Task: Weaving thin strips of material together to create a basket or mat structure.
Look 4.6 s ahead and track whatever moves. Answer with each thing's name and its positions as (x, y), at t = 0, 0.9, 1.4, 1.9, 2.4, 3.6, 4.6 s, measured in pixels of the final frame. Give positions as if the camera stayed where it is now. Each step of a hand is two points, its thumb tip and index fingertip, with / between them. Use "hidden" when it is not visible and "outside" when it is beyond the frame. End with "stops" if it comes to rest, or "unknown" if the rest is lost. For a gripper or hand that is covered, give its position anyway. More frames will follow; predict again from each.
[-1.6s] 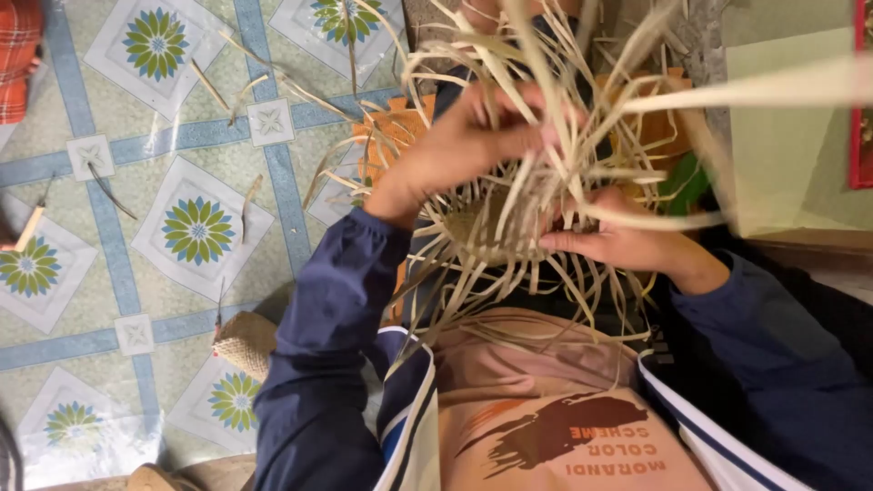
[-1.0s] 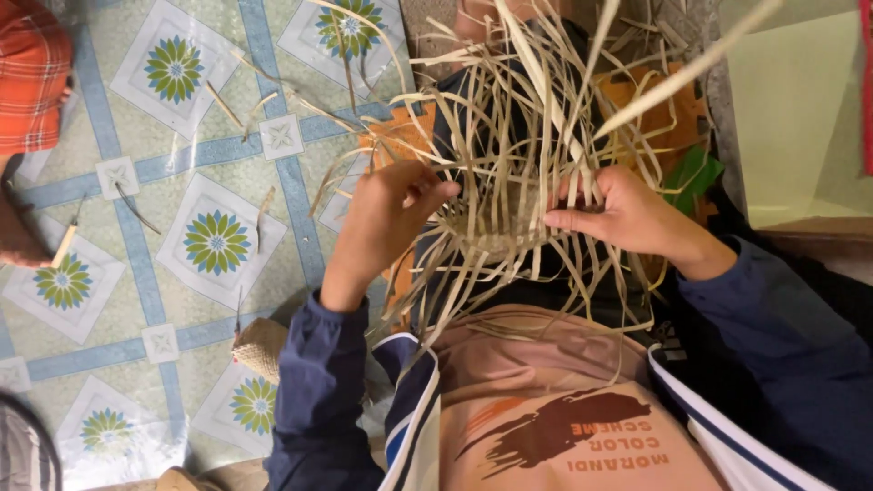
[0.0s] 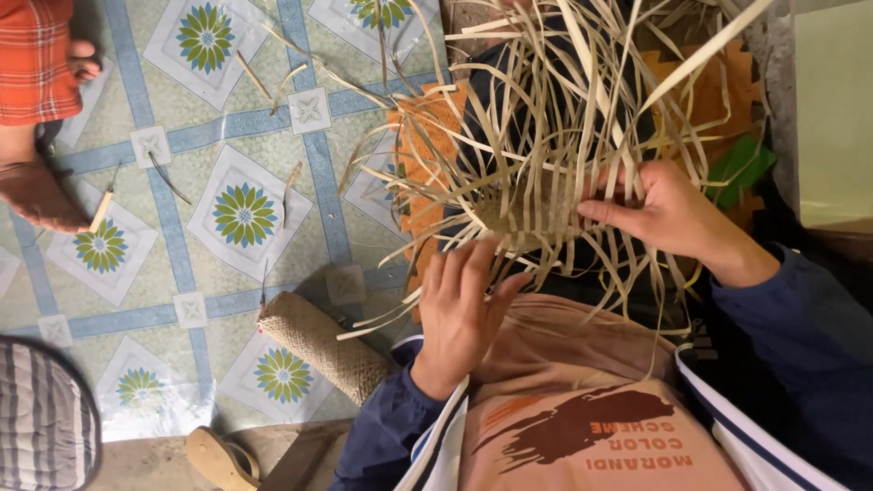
partly woven straw basket with loose strips: (535, 207) (541, 203) (534, 204) (529, 199) (529, 198) (542, 199) (564, 195)
left hand: (525, 276)/(494, 232) (557, 271)/(543, 243) (564, 268)/(566, 245) (569, 254)/(597, 240) (582, 264)/(598, 255) (576, 180)/(577, 172) (563, 177)/(551, 164)
right hand: (590, 215)/(580, 205) (574, 209)/(584, 215) (575, 207)/(585, 220) (573, 200)/(603, 219) (567, 190)/(617, 209) (595, 188)/(602, 179) (589, 172)/(596, 172)

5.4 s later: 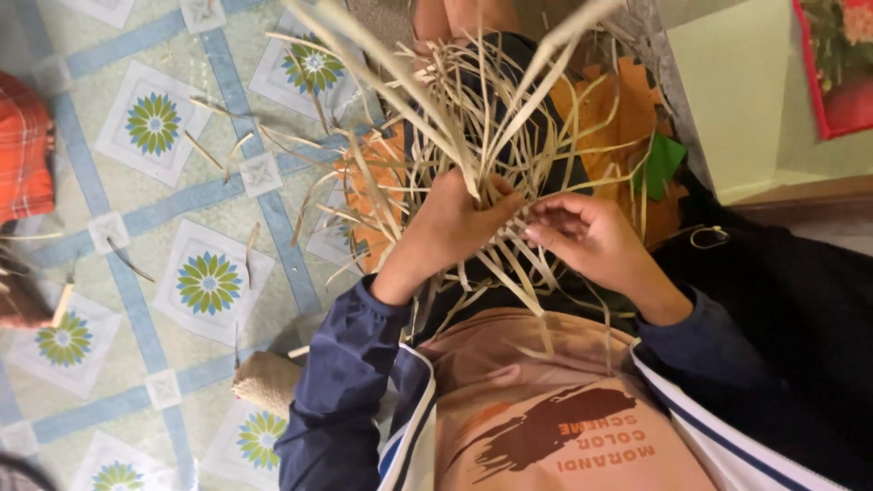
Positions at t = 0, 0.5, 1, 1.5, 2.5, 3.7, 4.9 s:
left hand: (521, 195)/(511, 215) (510, 185)/(507, 207) (524, 178)/(484, 211) (532, 172)/(495, 195) (541, 176)/(512, 203) (463, 265)/(451, 252) (529, 265)/(495, 233)
right hand: (526, 236)/(529, 211) (536, 224)/(538, 217) (531, 236)/(507, 245) (501, 261)/(480, 256) (478, 317)/(481, 305) (536, 270)/(533, 259) (517, 249)/(527, 249)

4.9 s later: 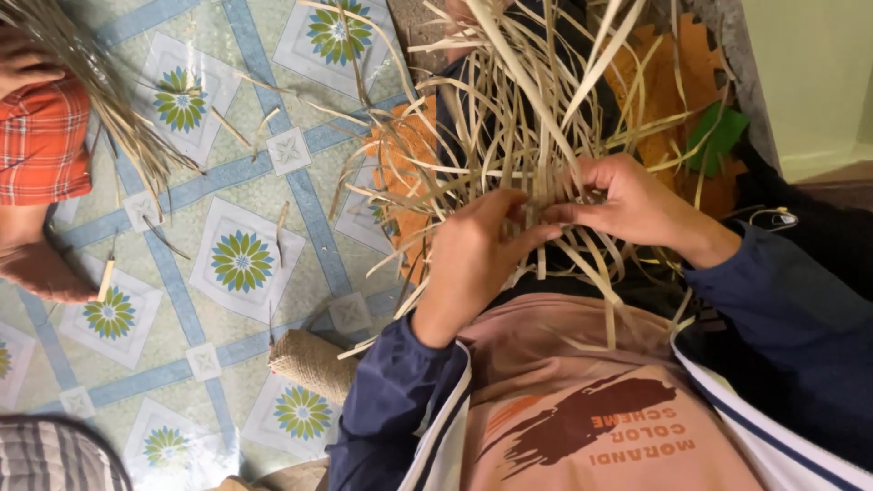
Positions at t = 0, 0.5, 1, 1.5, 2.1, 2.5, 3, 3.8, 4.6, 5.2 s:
partly woven straw basket with loose strips: (535, 198) (529, 187) (528, 193) (511, 203) (518, 202) (519, 202) (531, 205) (531, 213) (519, 192) (497, 206)
left hand: (562, 236)/(525, 203) (535, 223)/(518, 224) (516, 220)/(513, 232) (459, 241)/(460, 230) (490, 256)/(486, 243) (495, 244)/(494, 248) (493, 246)/(496, 248) (485, 246)/(491, 246) (491, 196)/(489, 202) (486, 194)/(485, 201)
right hand: (547, 219)/(558, 219) (558, 178)/(553, 149) (538, 240)/(542, 232) (543, 229)/(553, 229) (563, 222)/(559, 225) (554, 225)/(540, 219) (569, 224)/(528, 245) (531, 227)/(524, 206) (525, 163)/(521, 159) (519, 246)/(491, 234)

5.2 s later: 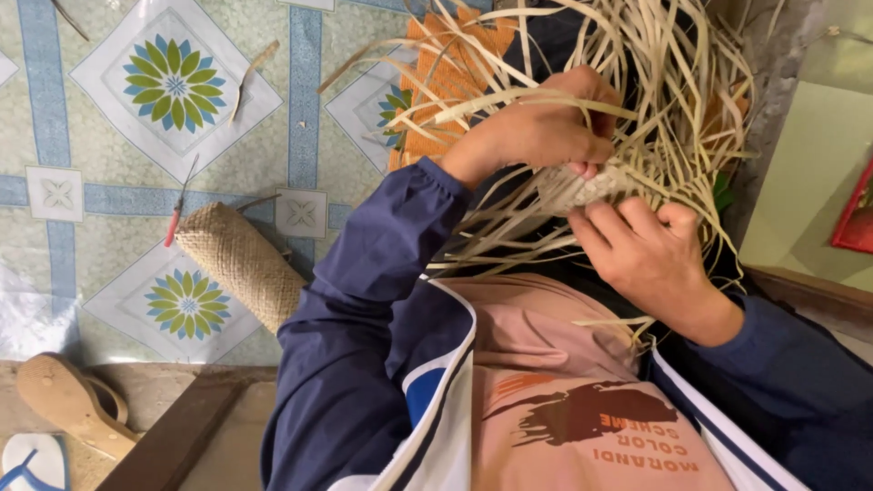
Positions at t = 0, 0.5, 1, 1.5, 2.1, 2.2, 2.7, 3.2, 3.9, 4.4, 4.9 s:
partly woven straw basket with loose strips: (600, 170) (597, 165) (602, 167) (605, 171) (601, 169) (601, 170) (615, 177) (615, 177) (623, 187) (604, 185) (606, 180)
left hand: (595, 153)/(592, 159) (593, 149)/(587, 152) (588, 163)/(584, 164) (584, 162)/(585, 158) (592, 164)/(595, 160) (590, 171)/(593, 165) (573, 176)/(577, 168) (562, 189)/(562, 180) (549, 228)/(548, 219) (552, 229)/(546, 220) (540, 223)/(538, 218)
right hand: (595, 220)/(577, 196) (594, 217)/(572, 188) (585, 240)/(561, 215) (653, 198)/(646, 182) (638, 198)/(624, 176) (639, 200)/(629, 181) (643, 195)/(603, 206) (645, 203)/(612, 219) (662, 253)/(625, 243) (565, 202)/(579, 182) (628, 196)/(608, 207)

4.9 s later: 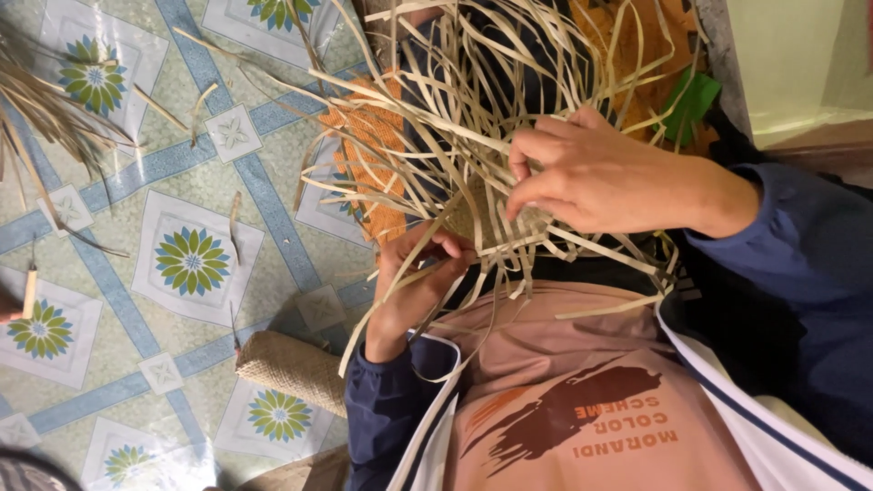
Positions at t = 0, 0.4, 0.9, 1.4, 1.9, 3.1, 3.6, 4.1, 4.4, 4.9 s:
partly woven straw basket with loose strips: (507, 198) (515, 196) (517, 197) (520, 197) (523, 200) (518, 209) (523, 205) stops
left hand: (468, 262)/(459, 262) (469, 260)/(462, 258) (465, 262)/(459, 262) (471, 269)/(458, 265) (473, 268)/(461, 266) (473, 270)/(468, 262) (476, 271)/(468, 264) (477, 270)/(473, 263) stops
right hand: (534, 203)/(524, 219) (592, 222)/(591, 212) (640, 216)/(647, 212) (599, 167)/(590, 171) (598, 191)/(585, 185) (609, 204)/(575, 223) (610, 207)/(609, 191) (594, 234)/(592, 205) (582, 256)/(572, 250) (579, 245)/(565, 242)

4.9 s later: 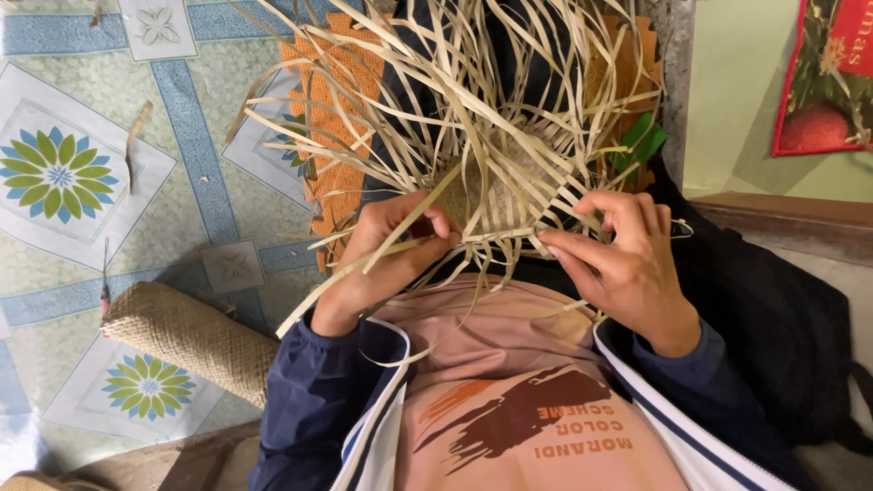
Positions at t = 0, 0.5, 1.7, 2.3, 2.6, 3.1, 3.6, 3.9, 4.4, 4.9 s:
right hand: (551, 240)/(538, 234) (545, 241)/(519, 247) (506, 194)/(471, 208) (523, 198)/(498, 223) (524, 196)/(498, 225) (551, 191)/(526, 223) (567, 192)/(539, 211) (576, 215)/(533, 221) (597, 201)/(553, 196) (489, 245)/(491, 218)

